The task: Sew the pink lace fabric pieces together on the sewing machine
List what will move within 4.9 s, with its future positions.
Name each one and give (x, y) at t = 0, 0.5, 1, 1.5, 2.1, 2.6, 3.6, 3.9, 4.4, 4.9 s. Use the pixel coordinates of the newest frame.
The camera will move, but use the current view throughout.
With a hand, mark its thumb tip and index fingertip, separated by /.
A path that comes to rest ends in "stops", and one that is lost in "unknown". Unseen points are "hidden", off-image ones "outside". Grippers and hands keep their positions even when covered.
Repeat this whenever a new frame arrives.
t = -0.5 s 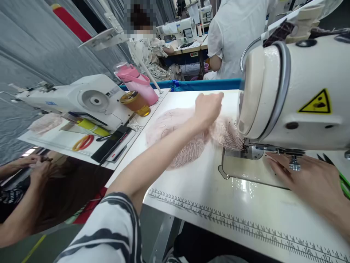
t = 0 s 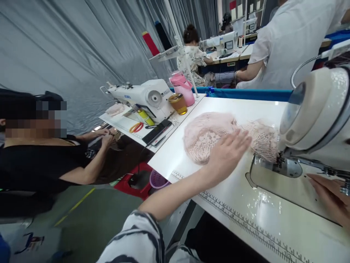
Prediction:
pink lace fabric piece: (205, 141) (212, 138) (258, 192) (266, 217) (258, 199) (260, 185) (262, 180) (261, 180) (262, 178) (263, 178)
pink lace fabric piece: hidden hidden (248, 157) (220, 143) (209, 136) stops
left hand: (241, 147)/(250, 136) (225, 145)/(235, 144) (256, 166)/(254, 160) (203, 123)/(204, 126) (251, 182)/(259, 180) (267, 181)/(278, 171) (269, 175)/(278, 166) (270, 176)/(279, 167) (272, 174)/(280, 167) (271, 173)/(279, 166)

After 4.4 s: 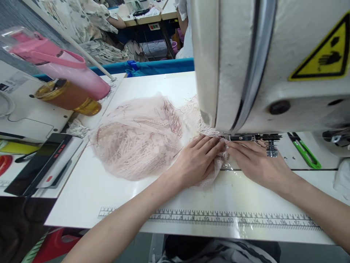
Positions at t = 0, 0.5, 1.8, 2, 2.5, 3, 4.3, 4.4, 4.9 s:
pink lace fabric piece: (213, 162) (214, 162) (216, 151) (218, 151) (214, 147) (211, 146) (212, 145) (214, 145) (210, 142)
left hand: (219, 158)/(224, 145) (218, 157)/(224, 144) (214, 157)/(209, 162) (208, 154)/(208, 164) (214, 161)/(226, 149) (205, 161)/(224, 148) (216, 162)/(222, 143) (217, 163)/(223, 144) (217, 161)/(224, 145)
right hand: (245, 155)/(228, 150) (245, 154)/(229, 148) (232, 161)/(228, 165) (232, 161)/(225, 156) (231, 162)/(222, 163) (229, 163)/(219, 162) (239, 152)/(226, 152) (237, 153)/(227, 150) (238, 150)/(227, 147)

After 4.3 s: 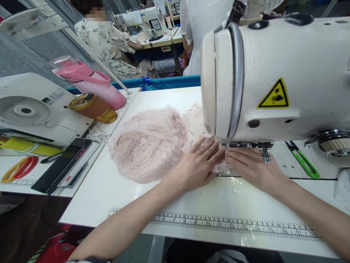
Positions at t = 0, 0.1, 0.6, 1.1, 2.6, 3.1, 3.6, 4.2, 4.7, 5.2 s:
pink lace fabric piece: (214, 152) (217, 152) (213, 149) (211, 149) (213, 147) (211, 145) (210, 147) (211, 152) (210, 148) (209, 149)
left hand: (218, 168)/(224, 151) (219, 168)/(225, 151) (219, 166)/(226, 152) (211, 163)/(220, 153) (223, 167)/(224, 150) (217, 164)/(221, 161) (212, 167)/(214, 165) (218, 174)/(211, 177) (215, 180)/(224, 157) (212, 177)/(223, 157)
right hand: (239, 159)/(228, 158) (238, 159)/(229, 157) (239, 157)/(228, 154) (232, 161)/(222, 159) (239, 157)/(230, 155) (241, 159)/(228, 156) (230, 163)/(227, 165) (224, 180)/(223, 183) (225, 181)/(218, 181) (222, 180)/(216, 180)

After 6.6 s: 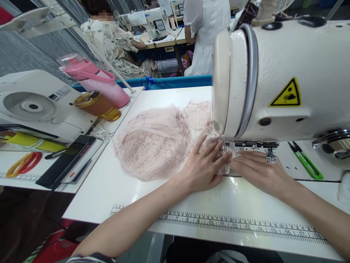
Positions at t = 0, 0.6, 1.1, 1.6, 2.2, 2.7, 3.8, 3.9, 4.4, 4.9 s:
pink lace fabric piece: (213, 148) (211, 143) (210, 141) (209, 140) (208, 138) (208, 135) (207, 134) (207, 134) (207, 132) (211, 134)
left hand: (224, 172)/(230, 153) (220, 167)/(227, 160) (219, 164)/(224, 155) (224, 167)/(225, 152) (227, 168)/(228, 151) (225, 166)/(224, 150) (225, 165)/(224, 148) (225, 165)/(223, 148) (225, 169)/(222, 147) (202, 129)/(204, 129)
right hand: (243, 164)/(233, 167) (237, 166)/(228, 169) (234, 163)/(224, 164) (238, 159)/(227, 159) (237, 154)/(232, 151) (233, 162)/(229, 154) (231, 162)/(227, 150) (231, 161)/(227, 149) (243, 155)/(237, 152) (251, 156)/(243, 150)

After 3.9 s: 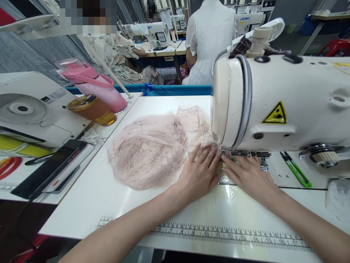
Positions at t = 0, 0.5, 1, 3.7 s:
pink lace fabric piece: (147, 152) (147, 152) (147, 152) (225, 222)
left hand: (223, 173)/(221, 156) (222, 177)/(220, 154) (200, 137)/(202, 137) (235, 219)/(231, 200)
right hand: (228, 169)/(225, 157) (240, 163)/(234, 160) (247, 164)/(239, 158) (240, 157)/(236, 155)

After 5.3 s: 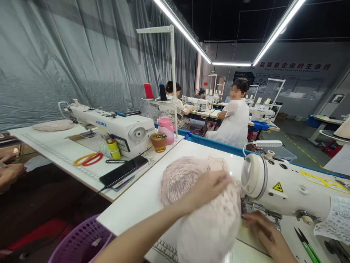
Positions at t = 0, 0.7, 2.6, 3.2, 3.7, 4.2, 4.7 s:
pink lace fabric piece: (212, 218) (209, 140) (207, 135) (236, 260) (237, 262) (230, 260) outside
left hand: (230, 182)/(228, 190) (216, 123)/(214, 123) (217, 124)/(216, 129) (256, 224)/(253, 229) (244, 218)/(241, 218) (239, 217)/(239, 214) (249, 256)/(249, 231)

